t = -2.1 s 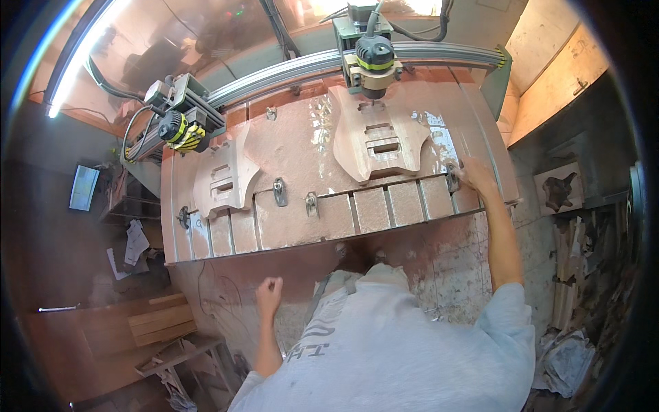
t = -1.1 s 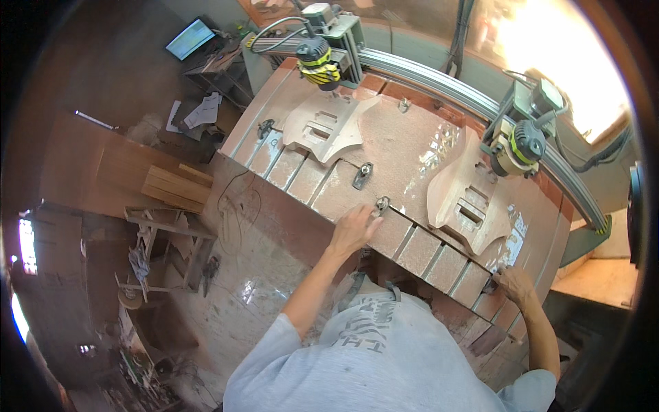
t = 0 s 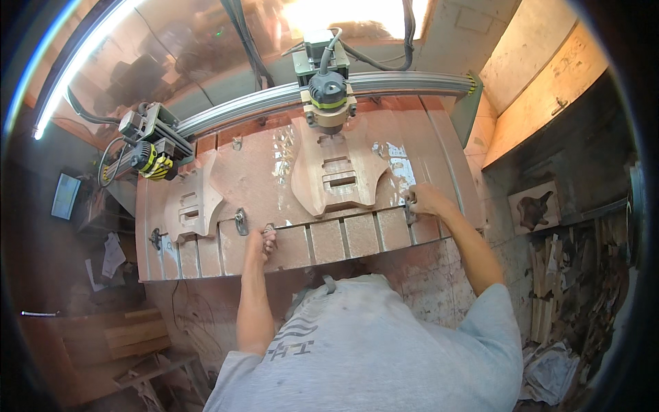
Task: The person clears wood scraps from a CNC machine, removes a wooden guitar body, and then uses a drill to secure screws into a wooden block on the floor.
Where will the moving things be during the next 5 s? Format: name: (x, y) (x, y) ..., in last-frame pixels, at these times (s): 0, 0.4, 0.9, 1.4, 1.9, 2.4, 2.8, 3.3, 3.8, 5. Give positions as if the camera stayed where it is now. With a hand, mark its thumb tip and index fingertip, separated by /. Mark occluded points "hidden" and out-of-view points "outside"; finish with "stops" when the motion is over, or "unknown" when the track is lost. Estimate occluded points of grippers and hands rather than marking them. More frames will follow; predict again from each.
metal hold-down clamp: (410, 210) (409, 214) (413, 211) (410, 212) (408, 209) (408, 214) (410, 218) (409, 216) (407, 227) (409, 238)
metal hold-down clamp: (270, 236) (274, 231) (272, 231) (271, 234) (270, 233) (273, 231) (276, 232) (273, 235) (274, 242) (285, 298)
left hand: (263, 226)/(274, 236) (271, 231)/(259, 233) (263, 227)/(269, 239) (270, 226)/(274, 240) (264, 227)/(272, 236) (279, 236)/(270, 227) (276, 235)/(268, 231) (278, 232)/(268, 235) (280, 239)/(268, 242) (289, 303)/(285, 291)
right hand: (411, 202)/(416, 197) (409, 204)/(409, 201) (413, 202)/(419, 200) (413, 197)/(417, 193) (410, 203)/(409, 201) (407, 209)/(410, 199) (401, 209)/(411, 199) (411, 210)/(413, 203) (412, 231)/(410, 222) (404, 242)/(403, 236)

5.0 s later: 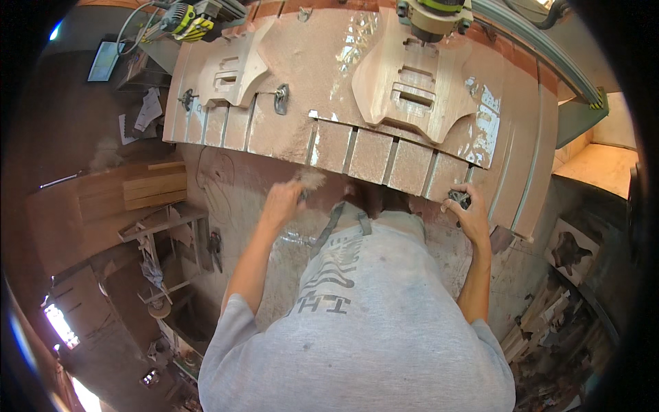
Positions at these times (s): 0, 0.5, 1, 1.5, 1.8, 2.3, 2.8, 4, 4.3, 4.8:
metal hold-down clamp: (458, 200) (399, 203) (504, 185) (501, 171) (505, 169) stops
metal hold-down clamp: (302, 195) (385, 170) (444, 160) (507, 152) stops
metal hold-down clamp: (281, 99) (281, 99) (285, 91) (278, 99) (278, 99) (284, 99) (297, 96) (296, 102) (291, 96) (297, 90)
left hand: (303, 201)/(304, 187) (376, 192)/(368, 167) (289, 100)/(286, 93) (276, 87)/(266, 96) (277, 90)/(270, 95) (283, 92)/(274, 95) (295, 87)/(286, 88) (295, 84)/(284, 88) (290, 86)/(281, 87) (295, 97)/(291, 85)
right hand: (451, 201)/(454, 193) (408, 178)/(398, 173) (515, 169)/(513, 169) (502, 179)/(506, 176) (506, 179)/(510, 176) (512, 185)/(515, 182) (490, 188)/(492, 186) (416, 237)/(419, 237) (409, 259)/(409, 260) (401, 276)/(400, 275)

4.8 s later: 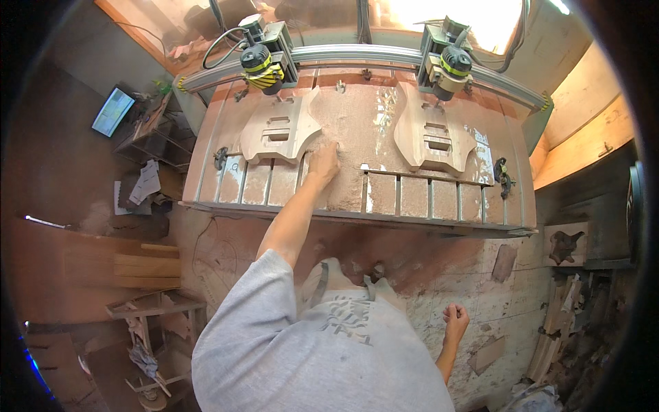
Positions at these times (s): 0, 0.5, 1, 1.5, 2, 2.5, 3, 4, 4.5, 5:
metal hold-down clamp: (336, 154) (338, 160) (339, 181) (336, 223) (352, 226) (362, 242) (357, 249) (361, 252) (357, 257) (358, 248)
left hand: (338, 159)/(333, 149) (348, 168)/(342, 150) (346, 184)/(343, 178) (340, 221)/(338, 213) (272, 172)/(272, 173) (227, 154)/(220, 158) (227, 151)/(220, 154) (220, 151)/(215, 154) (219, 150)/(223, 160) (218, 149)/(223, 158)
right hand: (452, 303)/(450, 305) (400, 298)/(400, 298) (402, 280)/(401, 280) (390, 250)/(391, 249) (362, 217)/(352, 217) (371, 236)/(367, 234) (366, 244)/(362, 244) (370, 245)/(366, 245) (367, 249)/(362, 248) (368, 241)/(362, 242)

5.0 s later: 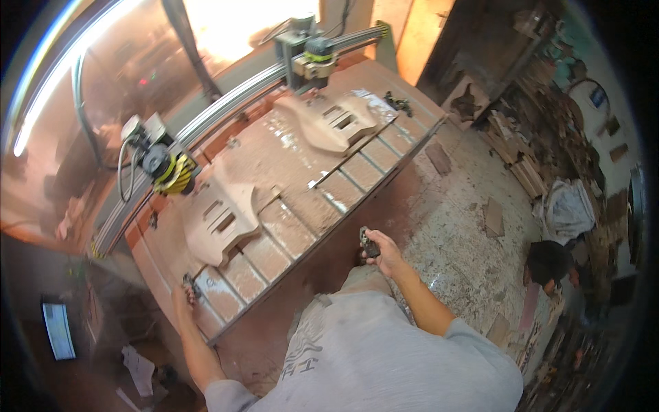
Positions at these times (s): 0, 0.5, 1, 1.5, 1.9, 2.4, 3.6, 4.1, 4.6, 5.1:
metal hold-down clamp: (403, 106) (403, 106) (403, 106) (403, 106) (403, 106) (403, 106) (403, 106) (404, 112) (402, 106) (443, 174)
metal hold-down clamp: (369, 243) (376, 239) (383, 250) (377, 253) (381, 255) (393, 259) (480, 189) (468, 147) (463, 115) (456, 143)
metal hold-down clamp: (191, 286) (188, 296) (198, 284) (197, 279) (193, 281) (231, 334) hidden hidden hidden hidden
left hand: (177, 283)/(188, 286) (182, 292)/(182, 298) (190, 277)/(193, 290) (203, 278)/(192, 270) (201, 283)/(189, 273) (236, 337)/(226, 324) (426, 165)/(414, 149) (404, 118)/(396, 104) (400, 109)/(396, 107) (445, 177)/(440, 179)
right hand: (370, 232)/(366, 237) (380, 227)/(376, 231) (385, 235)/(382, 239) (379, 238)/(376, 244) (383, 243)/(380, 247) (393, 249)/(391, 254) (493, 187)/(478, 183) (475, 140)/(465, 143) (465, 105)/(458, 110) (445, 127)/(443, 142)

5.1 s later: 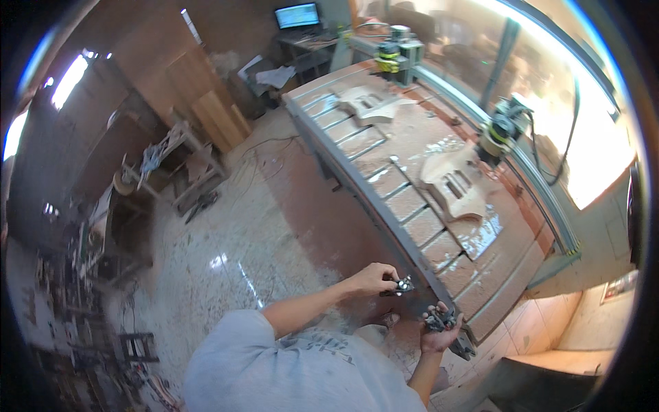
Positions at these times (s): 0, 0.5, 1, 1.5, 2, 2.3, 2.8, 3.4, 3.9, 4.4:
metal hold-down clamp: (399, 286) (268, 249) hidden hidden hidden hidden hidden hidden hidden hidden
metal hold-down clamp: (439, 319) (291, 278) (232, 181) (231, 128) (265, 89) (300, 83) (334, 106) (336, 103) (332, 99) (332, 99)
left hand: (396, 286)/(394, 284) (264, 252)/(265, 250) (226, 187)/(226, 181) (223, 134)/(223, 128) (232, 93)/(235, 92) (232, 109)/(232, 112) (214, 120)/(212, 126) (223, 111)/(226, 112) (231, 111)/(230, 116) (247, 108)/(248, 109)
right hand: (462, 315)/(442, 306) (304, 258)/(291, 254) (239, 169)/(227, 178) (238, 122)/(229, 130) (277, 86)/(274, 86) (311, 84)/(309, 82) (343, 104)/(341, 106) (334, 101)/(342, 106) (330, 103)/(337, 107) (290, 65)/(295, 64)

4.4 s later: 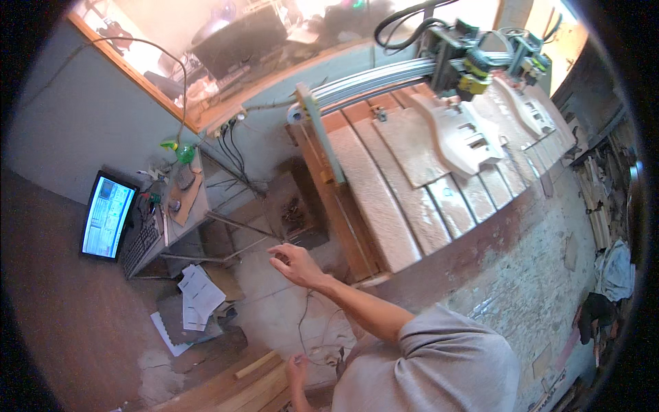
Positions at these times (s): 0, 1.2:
left hand: (305, 358)/(301, 356) (376, 362)/(376, 361)
right hand: (273, 261)/(273, 250) (369, 117)/(377, 116)

